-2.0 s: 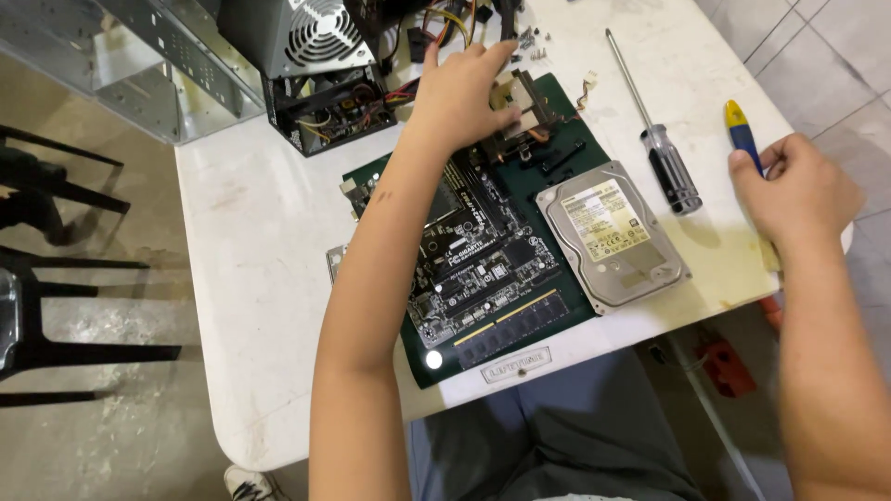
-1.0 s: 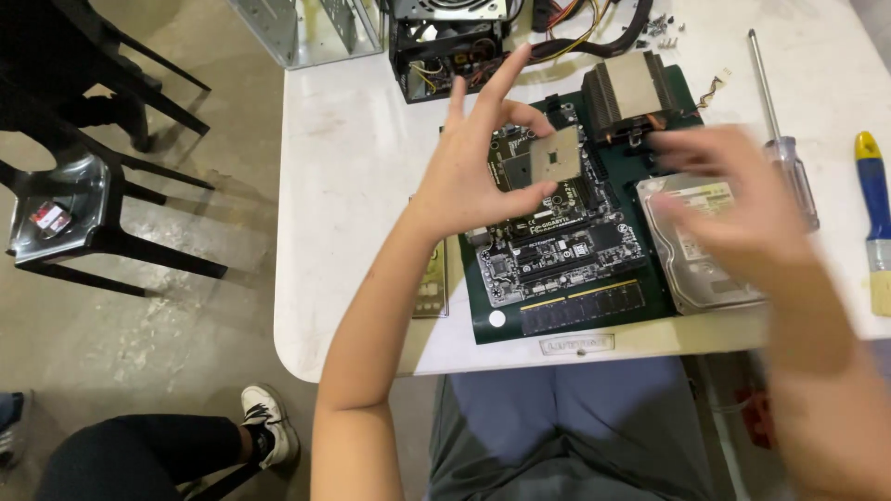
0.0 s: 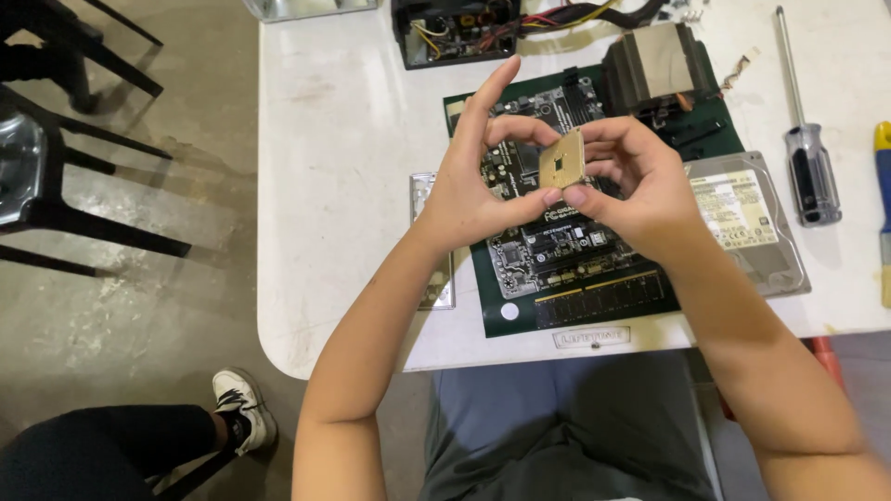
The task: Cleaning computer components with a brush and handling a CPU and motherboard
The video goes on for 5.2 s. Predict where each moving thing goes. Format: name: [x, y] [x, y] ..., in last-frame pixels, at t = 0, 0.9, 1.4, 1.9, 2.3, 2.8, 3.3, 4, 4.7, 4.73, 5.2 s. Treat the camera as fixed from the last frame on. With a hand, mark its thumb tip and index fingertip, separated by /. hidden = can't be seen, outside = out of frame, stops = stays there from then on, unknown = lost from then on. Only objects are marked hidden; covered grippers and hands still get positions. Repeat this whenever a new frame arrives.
square CPU chip: [561, 161] [722, 194] stops
CPU heatsink with red fan: [657, 67] [657, 67] [657, 67] [657, 67] [657, 67] [657, 67] [677, 44] outside outside outside [890, 344]
blue and yellow paintbrush: [885, 202] [885, 202] [885, 202] [885, 202] [885, 202] [885, 202] outside outside outside outside outside
left hand: [563, 193]/[511, 63] [725, 215]/[768, 110] [741, 227]/[774, 105] [651, 129]/[679, 5] [637, 131]/outside [659, 121]/outside [698, 56]/outside [883, 151]/outside [850, 291]/outside [848, 291]/outside [846, 293]/outside
right hand: [566, 193]/[577, 136] outside outside [846, 209]/outside [853, 200]/[879, 207] [863, 192]/outside [868, 194]/outside outside outside outside outside

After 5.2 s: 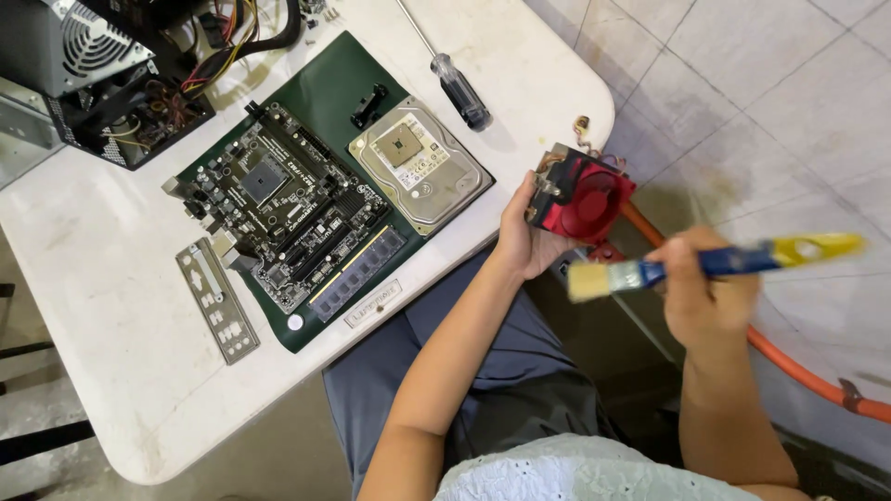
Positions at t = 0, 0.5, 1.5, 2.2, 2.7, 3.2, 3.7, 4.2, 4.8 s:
CPU heatsink with red fan: [579, 195] [587, 194] [592, 204] [595, 225] [580, 242] [576, 253] [576, 252] [575, 251] [560, 236]
blue and yellow paintbrush: [717, 262] [719, 244] [695, 277] [709, 301] [671, 277] [604, 279] [624, 275] [634, 262] [635, 241]
left hand: [531, 174]/[584, 171] [545, 178]/[588, 172] [569, 182]/[596, 166] [585, 233]/[563, 182] [591, 253]/[556, 202] [554, 240]/[549, 235] [557, 235]/[548, 239] [557, 237]/[548, 235] [536, 224]/[541, 231]
right hand: [676, 243]/[655, 261] [713, 217]/[711, 233] [737, 256]/[726, 242] [729, 268]/[709, 280] [704, 230]/[697, 270] [615, 260]/[615, 267] [622, 265]/[618, 276] [635, 260]/[631, 268] [630, 244]/[618, 253]

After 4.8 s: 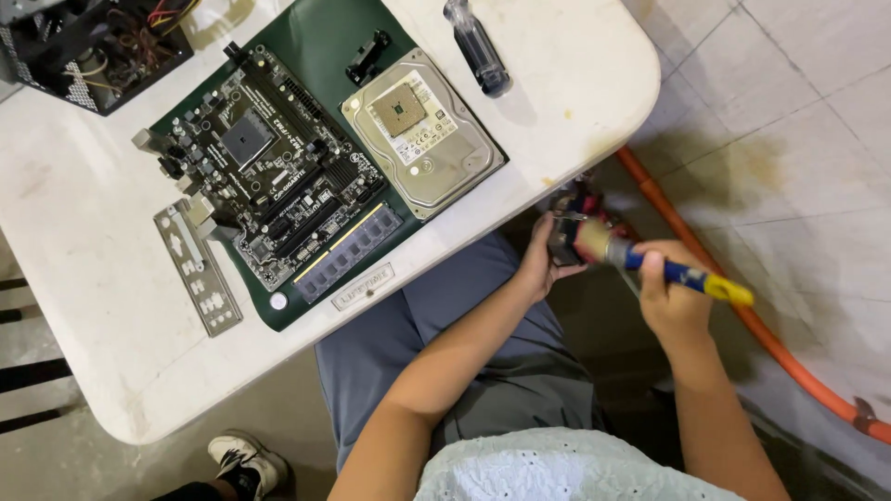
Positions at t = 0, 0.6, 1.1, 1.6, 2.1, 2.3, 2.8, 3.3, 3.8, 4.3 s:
CPU heatsink with red fan: [575, 223] [559, 223] [580, 236] [599, 251] [590, 239] [573, 225] [572, 226] [578, 229] [558, 232] [561, 226]
blue and yellow paintbrush: [665, 269] [610, 303] [668, 269] [639, 256] [640, 239] [653, 240] [639, 316] [682, 329] [625, 323] [617, 304]
left hand: [550, 207]/[554, 212] [523, 208]/[558, 224] [546, 212]/[578, 235] [565, 220]/[576, 246] [594, 287]/[579, 203] [583, 256]/[549, 189] [579, 244]/[553, 202] [548, 220]/[560, 225] [516, 205]/[550, 229] [517, 200]/[541, 219]
right hand: [654, 248]/[638, 255] [593, 304]/[593, 290] [661, 262]/[659, 237] [622, 246]/[633, 236] [628, 231]/[596, 240] [630, 229]/[637, 256] [646, 318]/[640, 313] [692, 363]/[683, 328] [630, 371]/[623, 332] [613, 321]/[617, 301]

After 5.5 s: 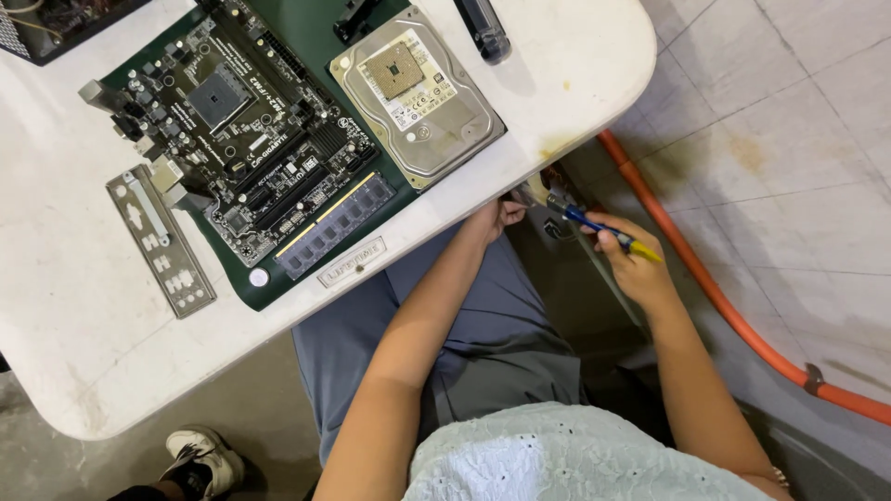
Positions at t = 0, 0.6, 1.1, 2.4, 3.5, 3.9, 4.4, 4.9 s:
CPU heatsink with red fan: [544, 198] [543, 199] [546, 203] [542, 203] [611, 172] [645, 81] [607, 50] [591, 47]
blue and yellow paintbrush: [592, 224] [608, 220] [629, 215] [591, 235] [718, 291] [724, 255] [693, 227] [634, 215]
left hand: [502, 170]/[509, 183] [510, 170]/[508, 191] [527, 166]/[521, 189] [524, 168]/[515, 188] [587, 161]/[607, 183] [623, 62]/[637, 39] [550, 42]/[605, 53] [530, 40]/[578, 28]
right hand: [598, 232]/[588, 219] [610, 229]/[599, 220] [609, 213]/[604, 204] [557, 231]/[549, 218] [673, 275]/[663, 238] [669, 221]/[658, 184] [654, 186]/[665, 139] [604, 184]/[608, 142]

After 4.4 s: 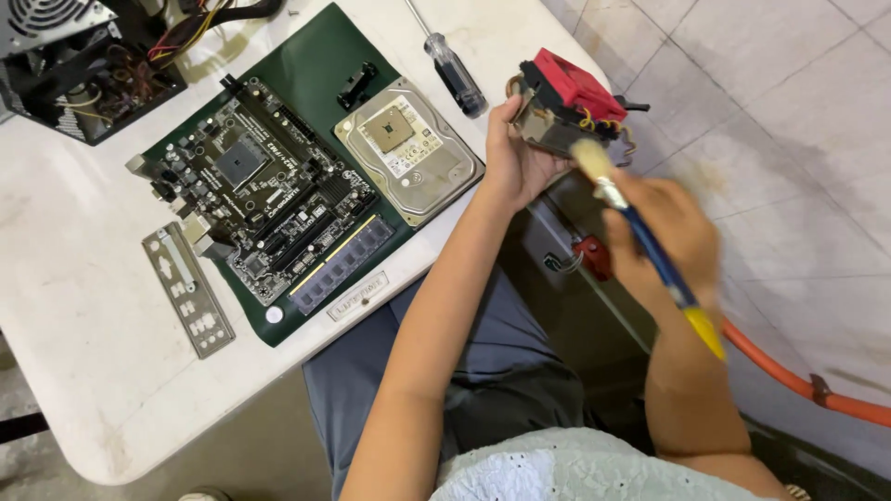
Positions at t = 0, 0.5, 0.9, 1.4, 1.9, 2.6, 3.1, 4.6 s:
CPU heatsink with red fan: [565, 104] [551, 103] [562, 104] [560, 107] [542, 108] [546, 109] [538, 106] [538, 104]
blue and yellow paintbrush: [647, 246] [597, 240] [634, 250] [609, 231] [591, 244] [618, 244] [609, 243] [621, 240]
left hand: [517, 101]/[565, 107] [499, 101]/[538, 88] [517, 104]/[552, 104] [505, 99]/[556, 100] [488, 103]/[532, 105] [494, 103]/[545, 96] [482, 105]/[544, 100] [486, 102]/[535, 93]
right hand: [609, 213]/[614, 174] [567, 215]/[566, 180] [587, 217]/[585, 180] [573, 213]/[577, 173] [563, 223]/[558, 189] [573, 217]/[574, 184] [571, 218]/[571, 192] [579, 214]/[580, 180]

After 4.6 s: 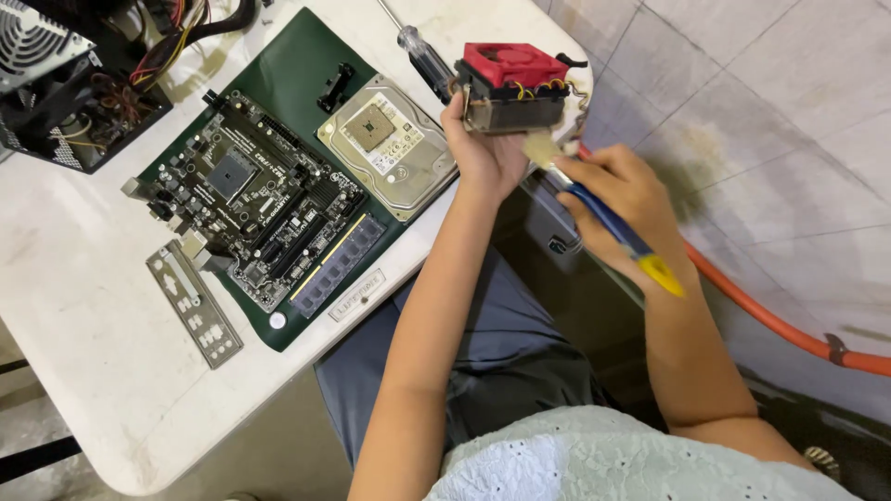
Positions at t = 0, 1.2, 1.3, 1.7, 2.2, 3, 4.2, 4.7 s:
CPU heatsink with red fan: [512, 88] [520, 66] [517, 69] [518, 71] [519, 75] stops
blue and yellow paintbrush: [604, 216] [578, 202] [583, 202] [612, 201] [623, 174] [653, 176] [652, 182] [668, 184]
left hand: [460, 92]/[508, 77] [475, 70]/[500, 49] [475, 76]/[504, 52] [484, 80]/[509, 72] [479, 79]/[517, 72] [488, 79]/[507, 71] [486, 86]/[520, 75] [489, 80]/[520, 68]
right hand: [559, 194]/[558, 160] [540, 183]/[551, 144] [546, 187]/[550, 145] [573, 183]/[572, 136] [586, 156]/[582, 122] [600, 154]/[590, 117] [607, 174]/[598, 129] [616, 172]/[609, 127]

